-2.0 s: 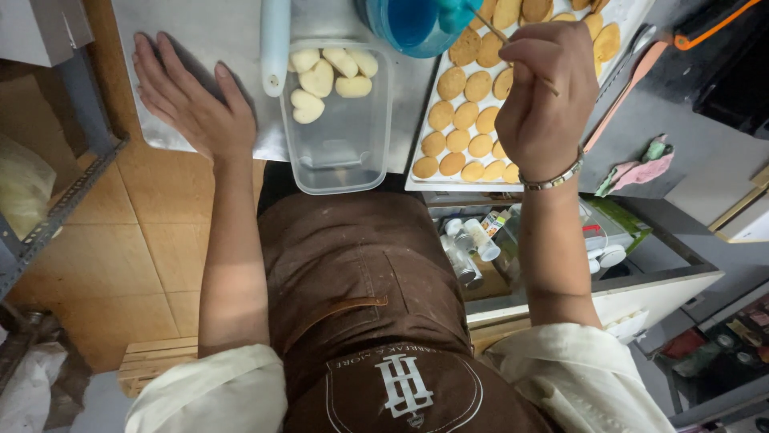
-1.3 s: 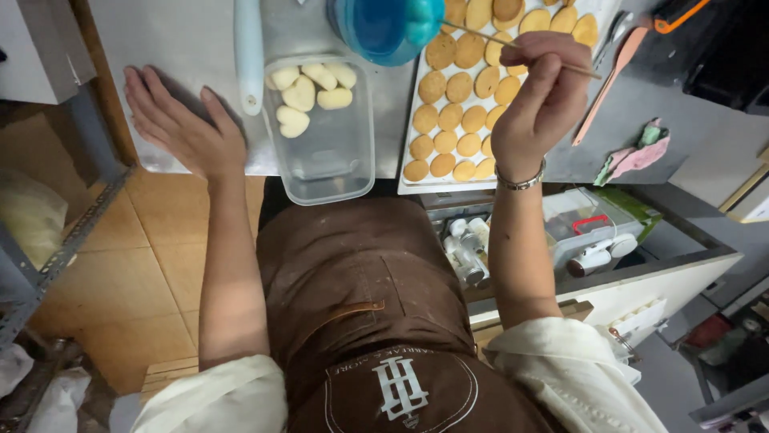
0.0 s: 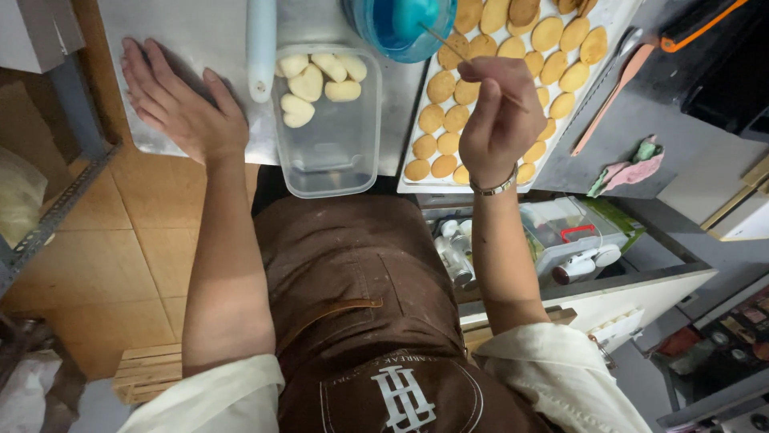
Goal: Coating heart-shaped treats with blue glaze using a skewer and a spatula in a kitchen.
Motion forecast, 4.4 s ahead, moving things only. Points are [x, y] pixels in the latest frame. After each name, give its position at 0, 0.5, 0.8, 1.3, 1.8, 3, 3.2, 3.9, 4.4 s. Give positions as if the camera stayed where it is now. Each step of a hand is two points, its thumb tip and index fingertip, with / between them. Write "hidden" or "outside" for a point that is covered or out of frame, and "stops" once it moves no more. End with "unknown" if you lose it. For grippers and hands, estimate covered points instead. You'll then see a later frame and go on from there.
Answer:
blue-glazed heart treat on a wooden skewer: [416, 16] [415, 13] [410, 12] [401, 3] outside [406, 12] [408, 14] [405, 10] [403, 17]
right hand: [497, 73]/[485, 67] [476, 61]/[468, 62] [470, 55]/[462, 55] [450, 42]/[444, 41] [441, 40]/[437, 41] [504, 61]/[487, 58] [518, 66]/[501, 58] [510, 51]/[494, 45] [504, 52]/[485, 50]

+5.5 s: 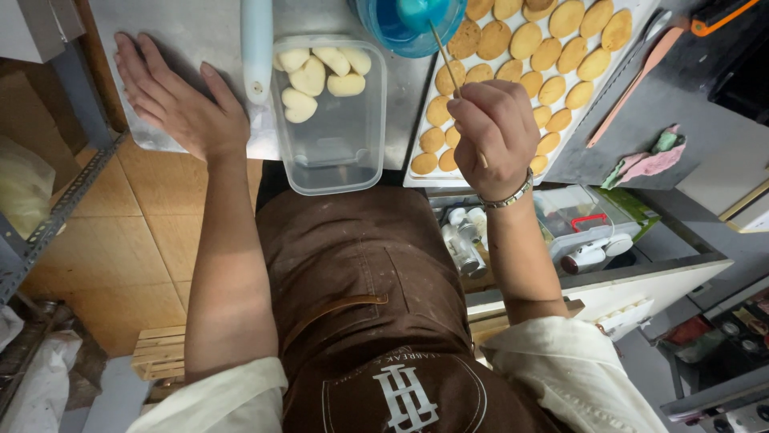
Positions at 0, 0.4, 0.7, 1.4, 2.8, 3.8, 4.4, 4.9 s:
blue-glazed heart treat on a wooden skewer: [422, 13] [423, 11] [417, 5] [405, 3] [431, 10] outside outside [451, 5]
right hand: [455, 104]/[457, 99] [460, 103]/[458, 99] [468, 82]/[464, 78] [459, 39]/[452, 42] [558, 32]/[539, 31] [473, 57]/[478, 54] [527, 53]/[522, 51] [530, 47]/[523, 53]

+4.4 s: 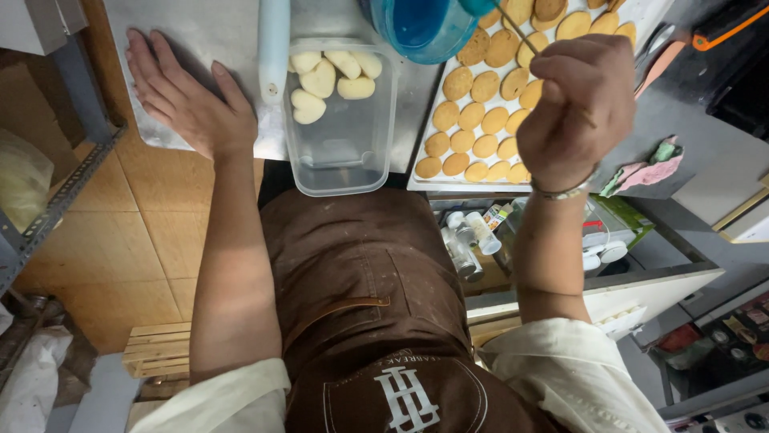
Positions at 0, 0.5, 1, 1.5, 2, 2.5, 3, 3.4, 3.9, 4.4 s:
blue-glazed heart treat on a wooden skewer: [479, 5] [472, 15] [480, 25] [506, 29] [471, 29] [507, 40] [535, 34] [492, 35] [470, 49] [489, 97]
right hand: [545, 65]/[540, 63] [548, 59]/[540, 65] [559, 62]/[551, 69] [583, 64]/[573, 73] [550, 65]/[544, 74] [590, 74]/[584, 81] [651, 36]/[633, 32] [637, 46]/[622, 36] [562, 100]/[545, 102] [566, 125]/[555, 128]

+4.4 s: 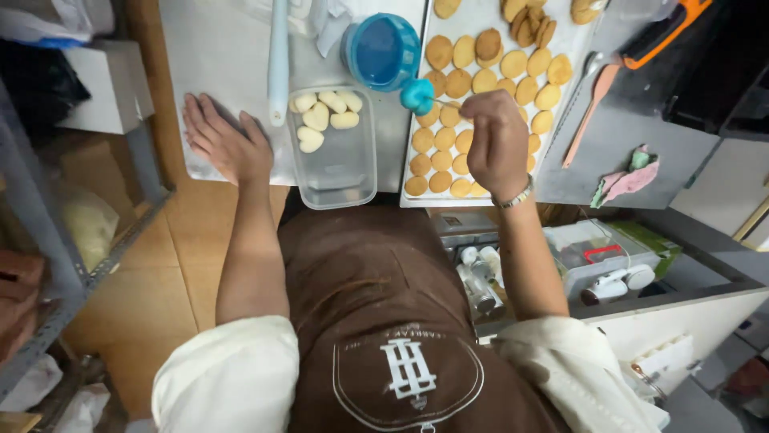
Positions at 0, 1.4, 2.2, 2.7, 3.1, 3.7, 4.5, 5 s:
blue-glazed heart treat on a wooden skewer: [418, 96] [398, 68] [390, 50] [394, 36] [397, 33] [328, 113] [321, 146] [339, 127]
light blue silicone spatula: [279, 38] [279, 38] [279, 38] [279, 38] [272, 15] [273, 30] [262, 8] [249, 45]
left hand: [244, 112]/[198, 94] [266, 266]/[267, 275] [221, 220]/[218, 227] [333, 145]/[339, 141] [262, 110]/[264, 105] [268, 89]/[277, 90] [256, 69]/[256, 59] [234, 133]/[231, 118]
right hand: [479, 110]/[469, 112] [448, 102]/[440, 95] [468, 95]/[456, 88] [465, 113]/[451, 103] [438, 128]/[431, 110] [390, 158]/[380, 152] [386, 168]/[377, 170] [396, 174]/[388, 171]

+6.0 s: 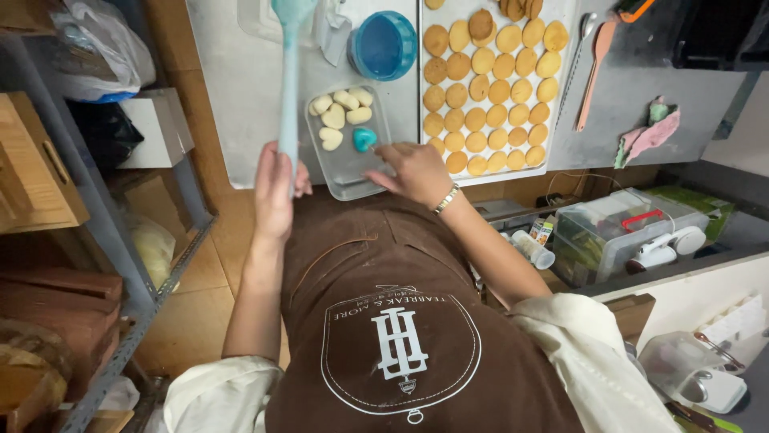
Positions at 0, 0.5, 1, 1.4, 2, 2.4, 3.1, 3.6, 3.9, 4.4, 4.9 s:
light blue silicone spatula: [290, 84] [415, 92] [434, 75] [408, 47] [424, 65] [410, 69] [426, 53] [414, 74] [432, 68] [413, 57] [415, 79]
left hand: [285, 156]/[294, 149] [387, 171]/[387, 152] [383, 90]/[357, 12] [388, 92]/[373, 12] stops
right hand: [371, 165]/[379, 154] [417, 143]/[403, 131] [479, 121]/[489, 102] [415, 63]/[422, 38] [426, 72]/[430, 61] [411, 83]/[413, 75] [429, 59]/[435, 52] [414, 80]/[418, 72] [439, 66]/[444, 62] [415, 74]/[420, 62] [415, 88]/[418, 81]

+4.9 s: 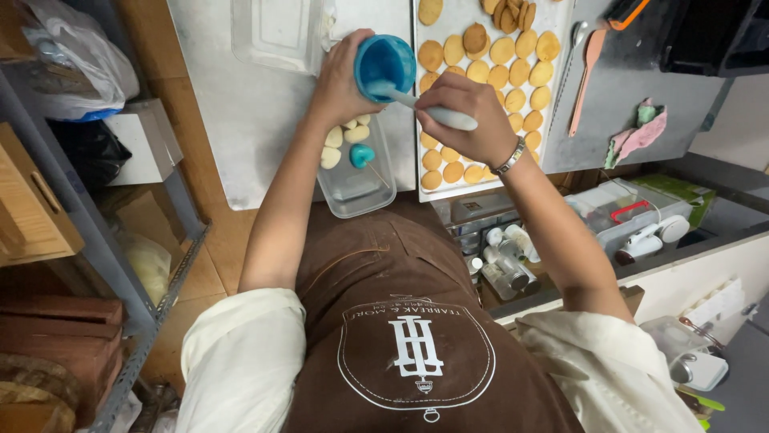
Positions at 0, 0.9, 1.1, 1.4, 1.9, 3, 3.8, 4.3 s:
light blue silicone spatula: [418, 105] [409, 98] [413, 106] [433, 98] [412, 91] [416, 104] [414, 95] [435, 103]
right hand: [419, 115]/[422, 108] [410, 117]/[413, 113] [413, 117]/[417, 113] [437, 101]/[443, 99] [413, 103]/[415, 96] [415, 115]/[420, 112] [415, 108]/[418, 101] [439, 109]/[440, 104]

